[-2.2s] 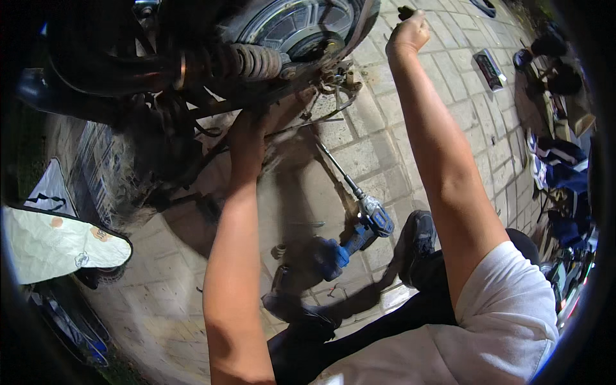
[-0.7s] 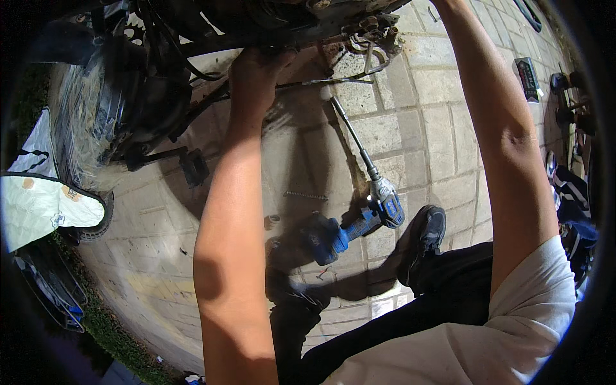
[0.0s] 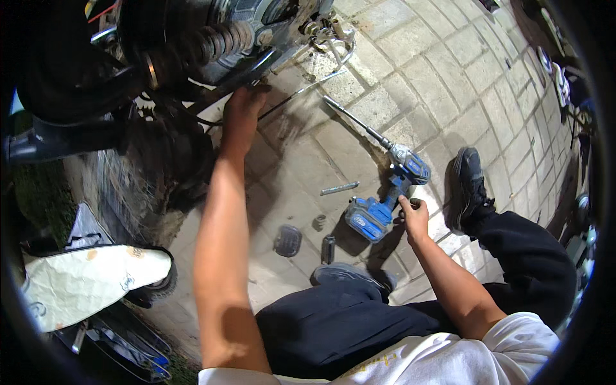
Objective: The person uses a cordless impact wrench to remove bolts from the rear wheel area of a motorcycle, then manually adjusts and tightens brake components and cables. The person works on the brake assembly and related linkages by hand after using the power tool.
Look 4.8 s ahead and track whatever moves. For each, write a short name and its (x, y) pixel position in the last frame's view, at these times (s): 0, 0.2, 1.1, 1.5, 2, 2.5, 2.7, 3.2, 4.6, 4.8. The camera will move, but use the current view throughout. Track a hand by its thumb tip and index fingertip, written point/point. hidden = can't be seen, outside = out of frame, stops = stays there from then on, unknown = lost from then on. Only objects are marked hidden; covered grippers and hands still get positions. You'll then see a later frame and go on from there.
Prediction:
blue cordless impact wrench: (393, 191) (392, 188) (388, 215) (379, 209) (360, 208) (357, 207) stops
long socket extension bar: (357, 121) (357, 121) (373, 114) (326, 114) (305, 117) stops
right hand: (400, 194)/(405, 201) (394, 183)/(394, 182) (395, 213)/(383, 189) (381, 214)/(364, 190) (349, 219)/(341, 193) (354, 214)/(346, 200) (354, 213)/(347, 198) (354, 212)/(347, 198) (353, 211)/(345, 198) (350, 210)/(343, 196)

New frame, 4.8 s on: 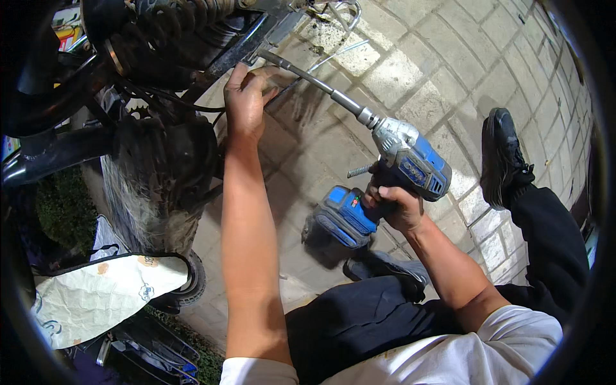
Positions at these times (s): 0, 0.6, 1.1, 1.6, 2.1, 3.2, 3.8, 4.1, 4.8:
blue cordless impact wrench: (390, 183) (390, 172) (425, 174) (458, 113) (442, 128) (472, 102) (436, 62) (421, 56) (400, 50)
long socket extension bar: (317, 85) (313, 88) (310, 105) (324, 172) (327, 261) stops
large deep socket: hidden hidden hidden (354, 242) (356, 231) (435, 119) outside outside outside
left hand: (262, 77)/(264, 67) (260, 80)/(259, 67) (392, 171)/(389, 115) (341, 179)/(319, 171) (375, 235)/(357, 228) (449, 173)/(418, 129) (364, 15)/(379, 25) (369, 21)/(368, 24) (423, 24)/(367, 23)
right hand: (382, 191)/(373, 176) (373, 190)/(370, 172) (413, 192)/(409, 173) (471, 141)/(463, 139) (454, 152)/(443, 137) (485, 117)/(460, 103) (431, 71)/(422, 41) (412, 68)/(401, 40) (394, 67)/(392, 53)

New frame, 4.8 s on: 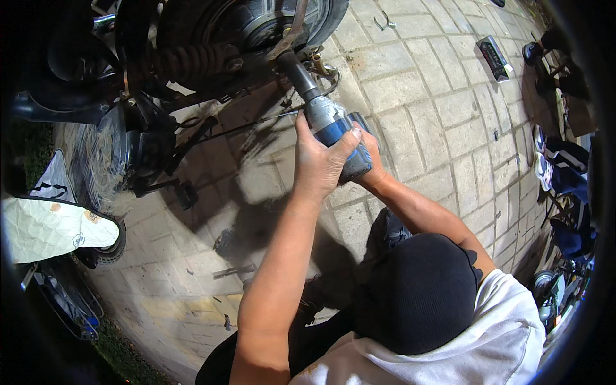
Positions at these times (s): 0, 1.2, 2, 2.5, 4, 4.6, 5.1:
blue cordless impact wrench: (341, 138) (339, 139) (380, 159) (420, 151) (428, 157) stops
large deep socket: (297, 74) (298, 75) (322, 104) (396, 102) (388, 107) stops
brake cable with threaded rod end: (268, 117) (268, 117) (268, 117) (268, 117) (255, 90) (251, 93) (266, 92)
left hand: (360, 131)/(324, 108) (360, 129)/(328, 106) (332, 169)/(319, 149) (252, 275)/(246, 266) (223, 114)/(216, 112) (222, 109)/(213, 101) (260, 225)/(255, 224)
right hand: (334, 146)/(339, 134) (331, 148)/(338, 136) (380, 159)/(377, 138) (422, 161)/(414, 135) (274, 78)/(269, 77) (287, 75)/(277, 75) (297, 216)/(293, 207)

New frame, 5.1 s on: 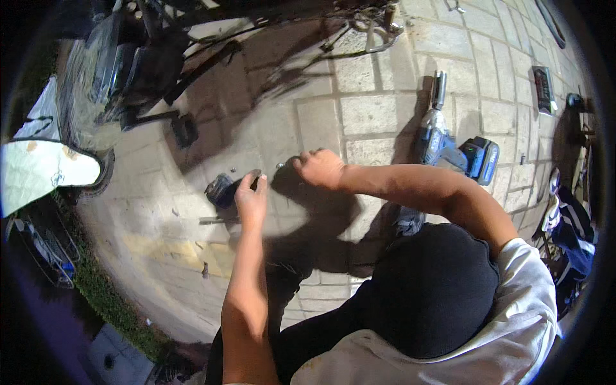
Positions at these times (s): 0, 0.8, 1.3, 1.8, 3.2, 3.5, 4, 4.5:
thin silver coil spring: (294, 162) (371, 44) (391, 49) (355, 41) (349, 39) (349, 35) (349, 27) (338, 20)
brake cable with threaded rod end: (314, 27) (344, 34) (349, 37) (343, 35) (341, 36) (343, 35) (342, 25) (336, 19)
left hand: (263, 176)/(257, 173) (315, 29)/(319, 27) (317, 27)/(331, 22) (317, 25)/(329, 23) (327, 23)/(336, 23) (341, 16)/(347, 16) (335, 13)/(343, 10) outside
right hand: (306, 174)/(303, 162) (389, 62)/(389, 52) (396, 67)/(399, 54) (369, 58)/(369, 43) outside outside (420, 34)/(420, 39) (354, 26)/(363, 21)

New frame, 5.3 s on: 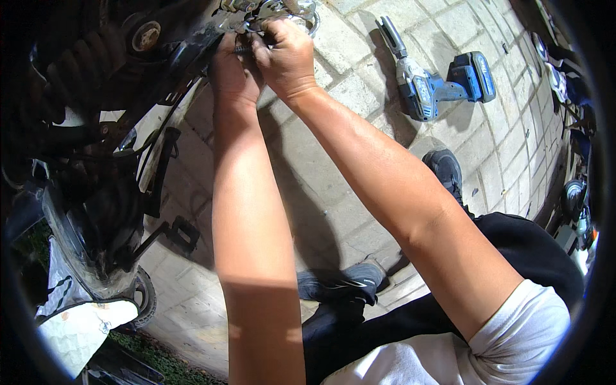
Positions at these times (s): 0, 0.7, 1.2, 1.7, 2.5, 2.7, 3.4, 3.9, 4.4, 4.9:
thin silver coil spring: (243, 48) hidden hidden hidden (247, 62) (248, 59) (246, 48) hidden hidden hidden
left hand: (232, 27)/(243, 23) (230, 30)/(245, 21) (228, 32)/(244, 27) (223, 39)/(241, 29) (222, 40)/(234, 32) (222, 39)/(234, 31) (223, 50)/(233, 48) (213, 49)/(218, 38) (214, 48)/(223, 38) (225, 45)/(235, 33)
right hand: (256, 39)/(261, 33) (246, 33)/(249, 36) (244, 34)/(245, 33) (239, 31)/(243, 32) (249, 30)/(243, 32) (249, 27)/(238, 29) (249, 29)/(235, 31) (248, 28)/(241, 29) (247, 28)/(236, 30) (260, 22)/(246, 34)

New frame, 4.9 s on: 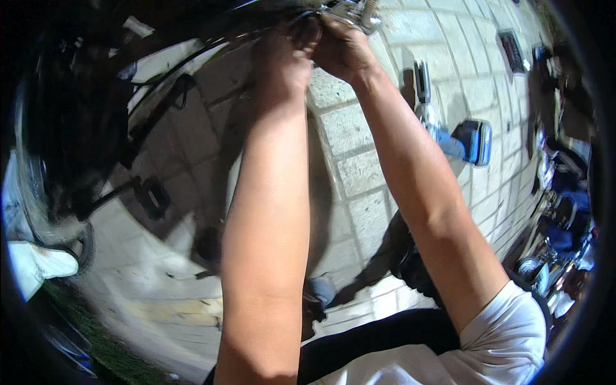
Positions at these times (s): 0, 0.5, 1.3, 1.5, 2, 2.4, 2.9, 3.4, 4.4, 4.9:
short metal socket: (253, 236) (253, 236) (253, 236) (253, 236) (253, 236) (253, 236) (253, 236) (253, 236) (255, 222) (252, 116)
left hand: (276, 20)/(288, 13) (295, 12)/(295, 6) (304, 10)/(308, 6) (305, 11)/(311, 6) (307, 12)/(316, 6) (316, 10)/(321, 8) (301, 14)/(299, 13) (237, 123)/(244, 117) (258, 232)/(251, 218) (246, 104)/(255, 116)
right hand: (324, 15)/(306, 19) (338, 13)/(321, 9) (353, 9)/(333, 4) (357, 9)/outside (366, 13)/(346, 4) (365, 21)/(352, 8) (344, 20)/(336, 16) (303, 120)/(303, 121) (280, 219)/(279, 215) (273, 93)/(264, 103)

